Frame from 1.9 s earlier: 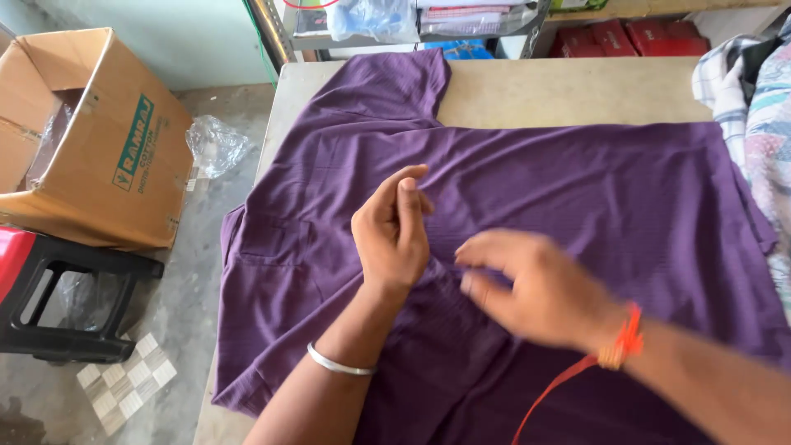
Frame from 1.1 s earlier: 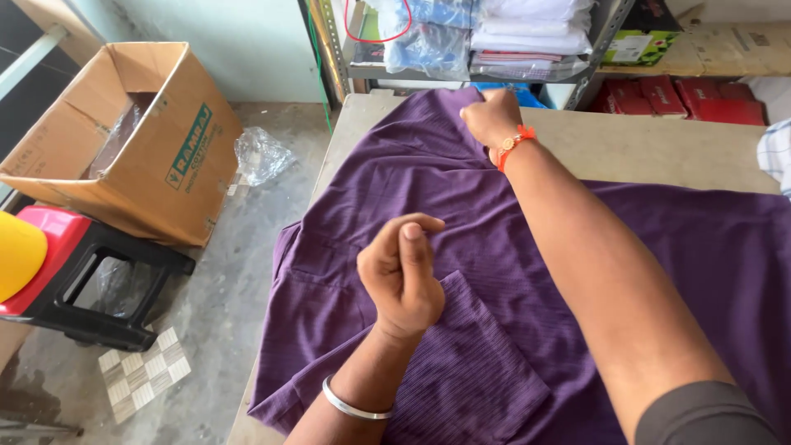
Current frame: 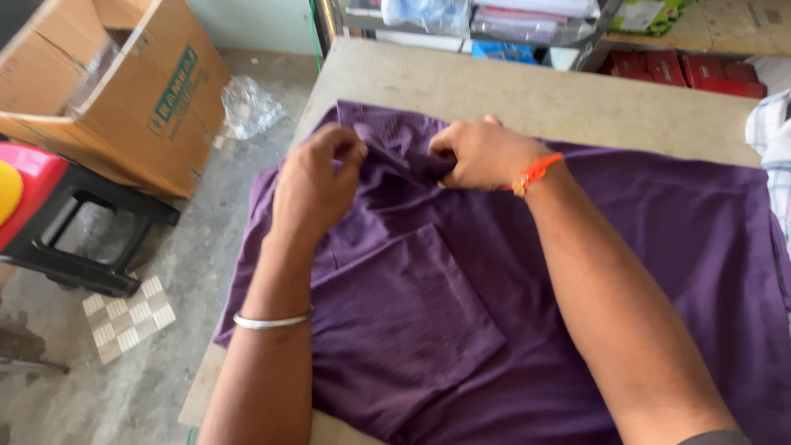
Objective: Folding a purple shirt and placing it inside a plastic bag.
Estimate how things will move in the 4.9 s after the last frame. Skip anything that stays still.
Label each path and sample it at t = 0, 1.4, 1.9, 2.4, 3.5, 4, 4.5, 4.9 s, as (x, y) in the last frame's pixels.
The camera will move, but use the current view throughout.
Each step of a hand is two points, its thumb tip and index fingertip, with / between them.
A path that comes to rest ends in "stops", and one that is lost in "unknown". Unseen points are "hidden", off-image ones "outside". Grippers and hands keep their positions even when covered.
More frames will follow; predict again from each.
purple shirt: (507, 284) (521, 286) (553, 296) (553, 296) (538, 308) (557, 343) (540, 281) (545, 283)
left hand: (363, 147)/(359, 140) (436, 197)/(428, 141) (455, 234)/(445, 162) (324, 381)/(311, 316) (249, 376)/(256, 362) (226, 410)/(240, 402) (272, 282)/(276, 272) (411, 345)/(409, 278)
right hand: (444, 188)/(432, 165) (455, 281)/(444, 218) outside/(746, 436) outside unknown

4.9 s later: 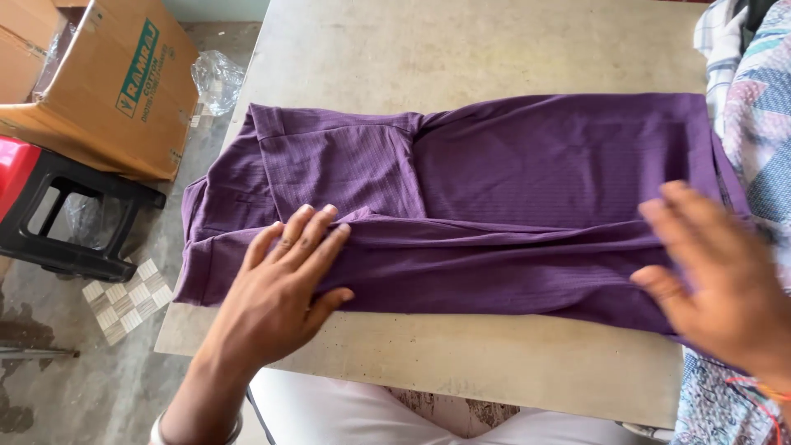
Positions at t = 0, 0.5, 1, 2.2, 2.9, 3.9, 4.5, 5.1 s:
purple shirt: (476, 216) (475, 216) (460, 227) (467, 258) (471, 253) (454, 235) (475, 209) (491, 212)
left hand: (344, 285)/(335, 223) (301, 159)/(309, 133) (285, 134)/(289, 115) (350, 272)/(319, 209) (352, 130)/(340, 85) (299, 85)/(289, 61) (310, 92)/(300, 64) (319, 94)/(304, 63)
right hand: (648, 258)/(671, 205) (625, 177)/(627, 140) (608, 124)/(600, 101) (608, 301)/(601, 235) outside/(616, 422) (400, 186)/(398, 140) (432, 114)/(443, 75) (459, 122)/(469, 87)

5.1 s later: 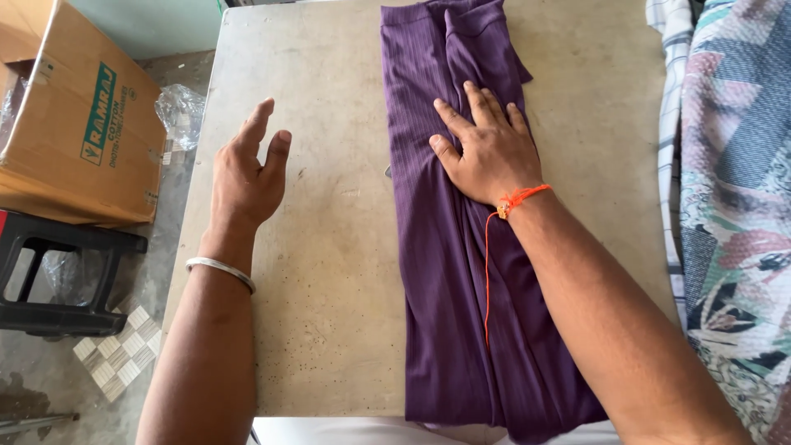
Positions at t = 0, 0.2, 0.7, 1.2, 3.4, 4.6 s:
purple shirt: (480, 222) (482, 225) (482, 225) (477, 230) (495, 264) (481, 198)
left hand: (285, 131)/(266, 101) (285, 133)/(264, 100) (412, 444)/(384, 419) outside/(400, 424) outside (435, 206)/(424, 173)
right hand: (434, 138)/(438, 101) (438, 146)/(443, 105) (440, 136)/(456, 75) (611, 403)/(640, 347) unknown

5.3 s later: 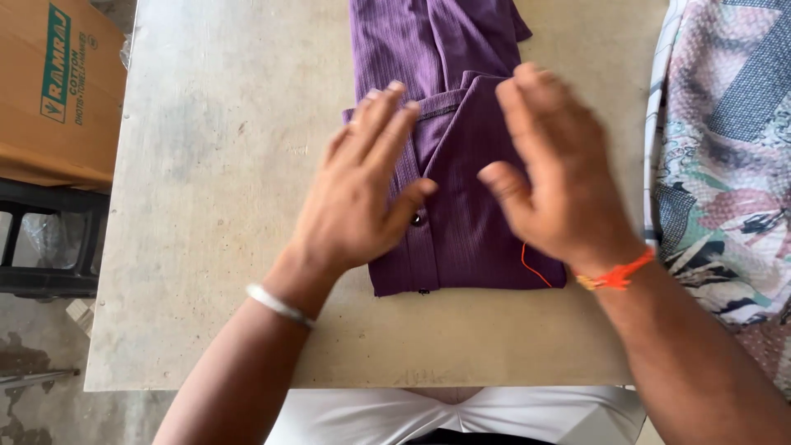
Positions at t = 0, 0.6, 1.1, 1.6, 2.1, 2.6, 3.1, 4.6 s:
purple shirt: (455, 155) (453, 223) (466, 231) (466, 248) (474, 270) (481, 183) (463, 196) (513, 183)
left hand: (429, 179)/(404, 102) (469, 329)/(443, 240) (412, 442)/(451, 403) (411, 438)/(436, 408) (397, 353)/(422, 324) (400, 156)/(354, 82) (464, 216)/(458, 145) (293, 104)/(306, 82)
right hand: (484, 168)/(509, 85) (468, 320)/(466, 240) (558, 422)/(538, 394) (563, 417)/(545, 390) (645, 353)/(637, 310) (536, 111)/(573, 34) (450, 226)/(464, 139) (574, 92)/outside

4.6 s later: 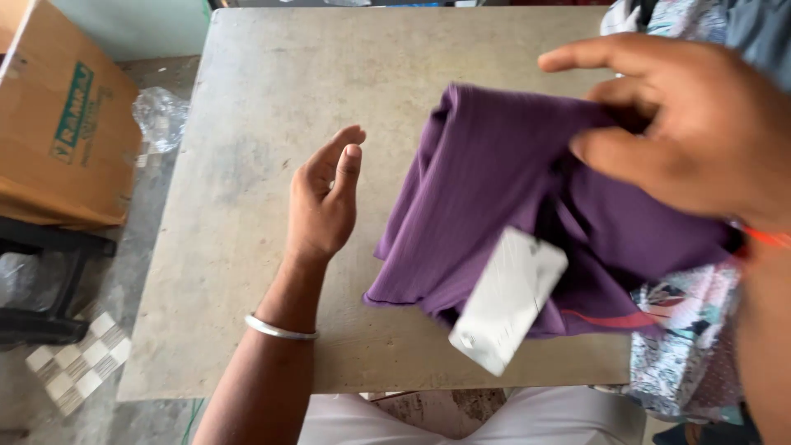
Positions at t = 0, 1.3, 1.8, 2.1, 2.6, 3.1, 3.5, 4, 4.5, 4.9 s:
purple shirt: (531, 210) (442, 284) (449, 286) (463, 274) (450, 280) (452, 269) (461, 259) (464, 249) (470, 249) (472, 257)
left hand: (354, 146)/(356, 130) (363, 214)/(353, 214) (380, 267)/(400, 205) (427, 266)/(458, 195) (397, 245)/(389, 192) (398, 210)/(400, 178) (414, 236)/(416, 210) (441, 224)/(440, 184) (389, 291)/(371, 289) (394, 323)/(388, 309)
right hand: (577, 146)/(551, 67) (521, 338)/(525, 305) (526, 336)/(533, 284) (510, 269)/(509, 222) (490, 234)/(491, 197) (506, 212)/(509, 205) (506, 244)/(512, 234) (433, 395)/(404, 341) (428, 376)/(406, 323) (451, 349)/(414, 321)

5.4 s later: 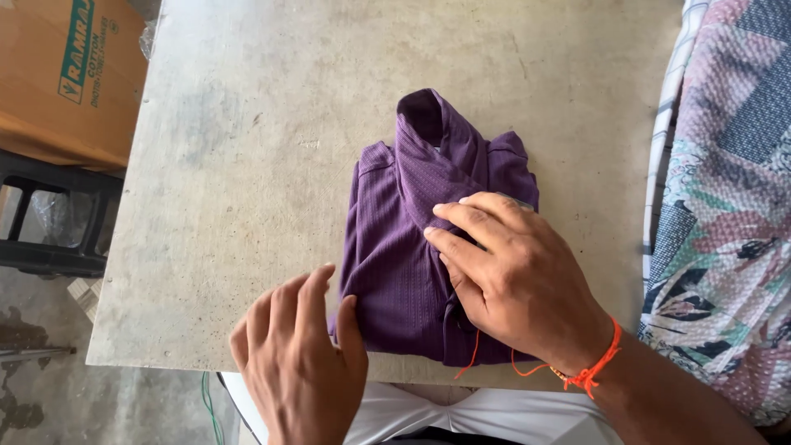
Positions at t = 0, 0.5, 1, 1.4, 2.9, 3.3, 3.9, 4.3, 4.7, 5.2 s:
purple shirt: (439, 247) (439, 250) (420, 262) (420, 262) (420, 262) (420, 262) (420, 262) (430, 259) (466, 235) (556, 256)
clear plastic bag: hidden hidden hidden hidden (309, 346) (400, 314) (242, 317) (214, 299) (225, 303) (243, 286)
left hand: (347, 298)/(324, 276) (421, 279)/(386, 221) (191, 396)/(202, 375) (232, 365)/(211, 352) unknown
right hand: (444, 255)/(433, 230) (481, 245)/(474, 210) (520, 228)/(514, 183) (418, 283)/(416, 225) (568, 415)/(550, 377) (590, 349)/(594, 323) (485, 371)/(478, 353) (450, 380)/(444, 312) (518, 328)/(534, 277) (541, 385)/(555, 326)

